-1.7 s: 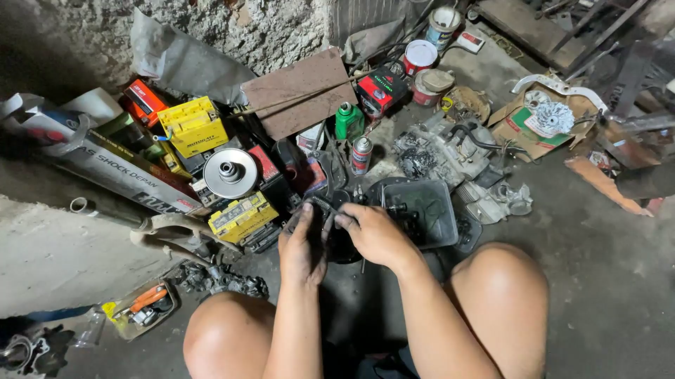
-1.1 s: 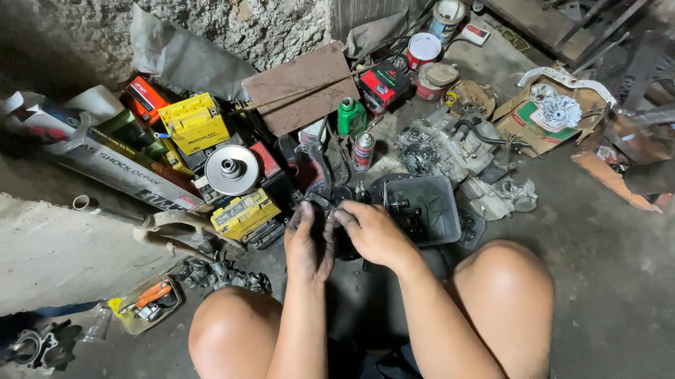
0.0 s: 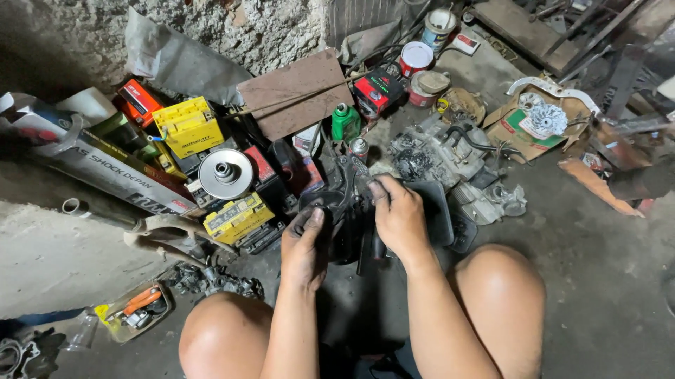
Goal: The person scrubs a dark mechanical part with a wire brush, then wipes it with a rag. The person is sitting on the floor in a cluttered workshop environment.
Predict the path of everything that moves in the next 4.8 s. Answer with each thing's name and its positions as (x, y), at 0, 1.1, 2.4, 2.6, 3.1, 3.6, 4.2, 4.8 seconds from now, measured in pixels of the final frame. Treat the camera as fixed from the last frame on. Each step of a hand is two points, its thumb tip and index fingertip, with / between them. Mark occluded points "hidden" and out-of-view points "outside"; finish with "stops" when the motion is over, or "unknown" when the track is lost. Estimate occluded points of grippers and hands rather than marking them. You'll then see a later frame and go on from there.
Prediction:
dark curved metal bracket: (337, 192) (308, 213) (340, 198) (341, 200) (338, 198) (334, 199) (340, 187) (349, 189)
small wire brush with green handle: (369, 184) (318, 219) (368, 180) (366, 188) (365, 194) (367, 188) (380, 203) (397, 179)
left hand: (324, 208)/(324, 205) (292, 205)/(300, 212) (330, 213)/(324, 211) (331, 215)/(324, 212) (323, 209)/(313, 211) (343, 218)/(307, 201) (342, 223)/(323, 200) (333, 221)/(325, 194)
right hand: (374, 185)/(368, 186) (331, 225)/(326, 240) (376, 186)/(370, 193) (370, 189)/(366, 197) (371, 192)/(365, 200) (352, 194)/(350, 198) (363, 189)/(365, 181) (375, 188)/(376, 181)

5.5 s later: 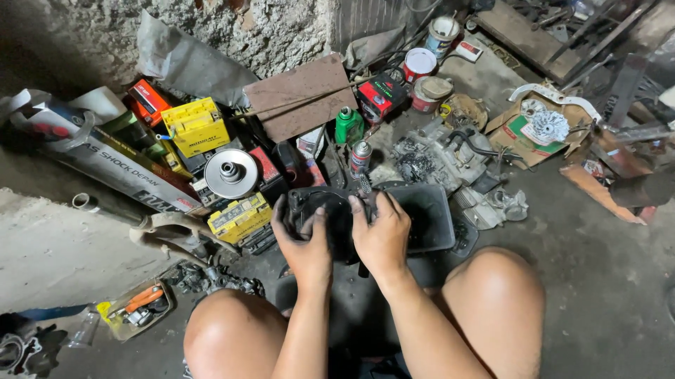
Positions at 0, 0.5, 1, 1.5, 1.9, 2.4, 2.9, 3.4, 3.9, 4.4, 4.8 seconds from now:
dark curved metal bracket: (322, 193) (321, 194) (315, 194) (326, 195) (330, 190) (330, 191) (330, 192) (356, 208) (360, 211) stops
small wire brush with green handle: (369, 200) (360, 203) (362, 193) (354, 206) (355, 219) (357, 215) (356, 206) (366, 196) stops
left hand: (319, 209)/(281, 197) (286, 209)/(274, 192) (288, 206)/(269, 194) (338, 220)/(294, 186) (347, 225)/(294, 183) (345, 225)/(288, 183) (342, 224)/(286, 183) (363, 245)/(316, 191) (367, 252)/(327, 191) (371, 253)/(334, 191) (367, 249)/(328, 192)
right hand: (351, 198)/(360, 201) (334, 218)/(344, 217) (339, 220)/(350, 202) (364, 210)/(364, 224) (369, 219)/(368, 234) (368, 214)/(364, 222) (365, 211)/(362, 219) (377, 199)/(375, 206) stops

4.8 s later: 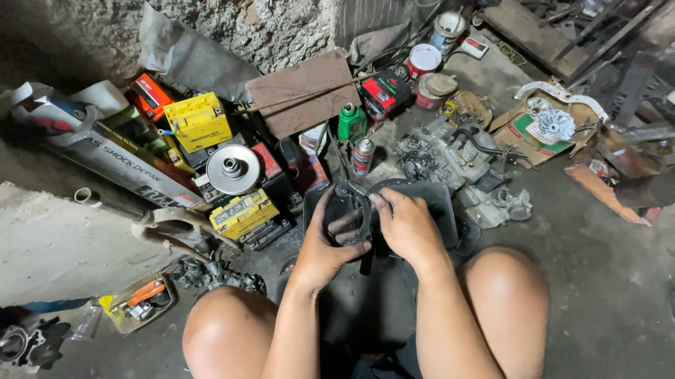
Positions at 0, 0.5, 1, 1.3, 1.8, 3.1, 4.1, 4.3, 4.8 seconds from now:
dark curved metal bracket: (364, 208) (355, 207) (360, 208) (342, 202) (316, 189) (360, 209) (358, 215) (360, 214) (340, 191)
small wire brush with green handle: (366, 194) (360, 198) (363, 194) (359, 202) (344, 213) (369, 192) (367, 215) (368, 206) (361, 217)
left hand: (370, 246)/(331, 189) (363, 240)/(320, 190) (367, 246)/(326, 190) (354, 231)/(303, 186) (335, 214)/(274, 188) (361, 251)/(324, 196) (364, 250)/(327, 197) (363, 248)/(325, 194) (355, 220)/(298, 179)
right hand: (379, 198)/(374, 206) (373, 204)/(369, 211) (374, 199)/(370, 206) (372, 208)/(367, 216) (354, 216)/(348, 221) (378, 196)/(375, 200) (380, 218)/(373, 219) (381, 213)/(375, 214) (373, 221)/(368, 228)

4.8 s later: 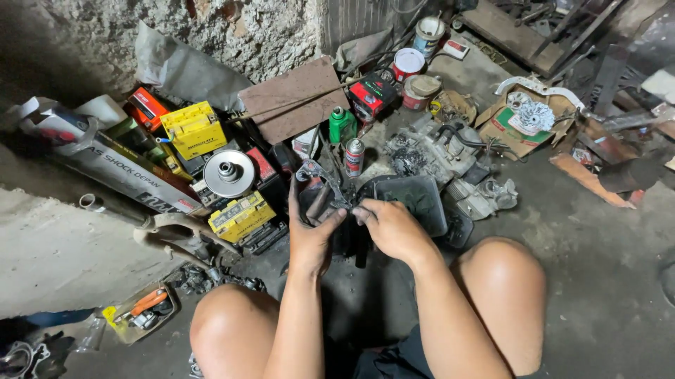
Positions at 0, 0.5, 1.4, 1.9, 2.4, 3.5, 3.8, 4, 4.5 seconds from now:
dark curved metal bracket: (330, 185) (336, 177) (342, 171) (385, 231) (365, 204) (334, 196) (332, 194) (325, 191) (294, 186)
small wire brush with green handle: (351, 210) (360, 195) (367, 182) (389, 192) (407, 174) (344, 190) (342, 188) (342, 182) (353, 193)
left hand: (345, 212)/(289, 177) (351, 207)/(295, 175) (352, 201)/(299, 161) (353, 275)/(363, 203) (347, 211)/(341, 173) (324, 190)/(323, 188) (322, 188)/(321, 186) (306, 182)/(309, 179) (276, 178)/(279, 176)
right hand: (363, 212)/(358, 220) (371, 202)/(365, 205) (372, 187)/(368, 188) (382, 212)/(381, 202) (401, 194)/(401, 190) (351, 193)/(343, 189) (348, 188)/(342, 188) (347, 185)/(343, 191) (340, 221)/(343, 219)

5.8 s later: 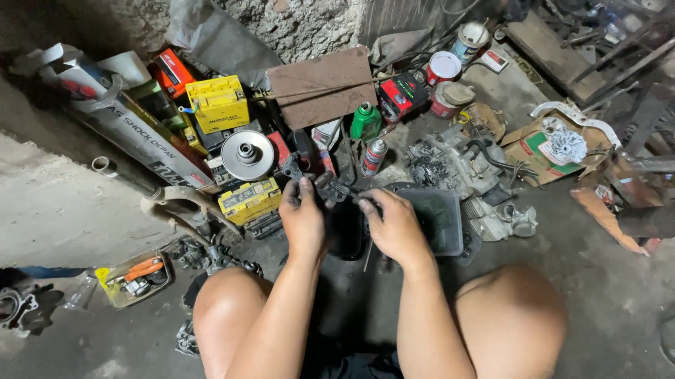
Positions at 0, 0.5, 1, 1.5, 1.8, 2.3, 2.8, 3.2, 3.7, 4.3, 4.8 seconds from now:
dark curved metal bracket: (320, 184) (331, 162) (332, 173) (327, 182) (324, 185) (321, 184) (324, 187) (329, 188) (335, 186) (325, 186) (330, 180)
small wire brush with green handle: (354, 196) (363, 178) (366, 183) (357, 195) (359, 193) (347, 196) (363, 195) (368, 196) (363, 195) (385, 194) (376, 196)
left hand: (303, 179)/(312, 177) (309, 155)/(319, 155) (312, 164)/(318, 161) (306, 175)/(316, 174) (303, 176)/(314, 173) (298, 176)/(306, 175) (305, 177)/(314, 178) (311, 180)/(316, 176) (318, 181)/(325, 176) (303, 177)/(309, 169) (325, 180)/(333, 174)
right hand: (363, 203)/(356, 200) (365, 181)/(361, 179) (368, 183)/(367, 185) (360, 195)/(356, 205) (365, 196)/(362, 205) (356, 201)/(353, 207) (370, 201)/(369, 202) (375, 202)/(372, 204) (368, 200)/(366, 204) (391, 198)/(387, 204) (384, 200)/(382, 210)

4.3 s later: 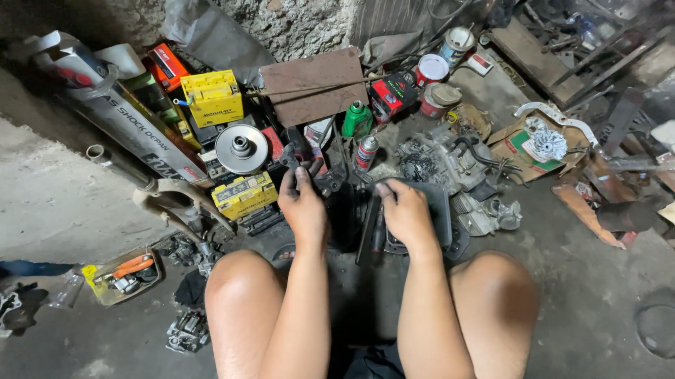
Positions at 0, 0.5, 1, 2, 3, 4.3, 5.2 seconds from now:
dark curved metal bracket: (319, 176) (323, 170) (327, 173) (313, 177) (308, 178) (367, 176) (345, 163)
small wire brush with green handle: (376, 184) (367, 186) (369, 186) (350, 185) (367, 185) (418, 179) (378, 173)
left hand: (297, 167)/(303, 160) (319, 169)/(326, 164) (323, 173)/(330, 169) (294, 170)/(299, 166) (293, 173)/(299, 167) (362, 187)/(343, 183) (364, 191)/(306, 160)
right hand: (381, 188)/(377, 194) (375, 189)/(373, 199) (375, 189)/(373, 198) (358, 193)/(354, 203) (372, 189)/(372, 195) (393, 177)/(398, 182) (362, 191)/(366, 187)

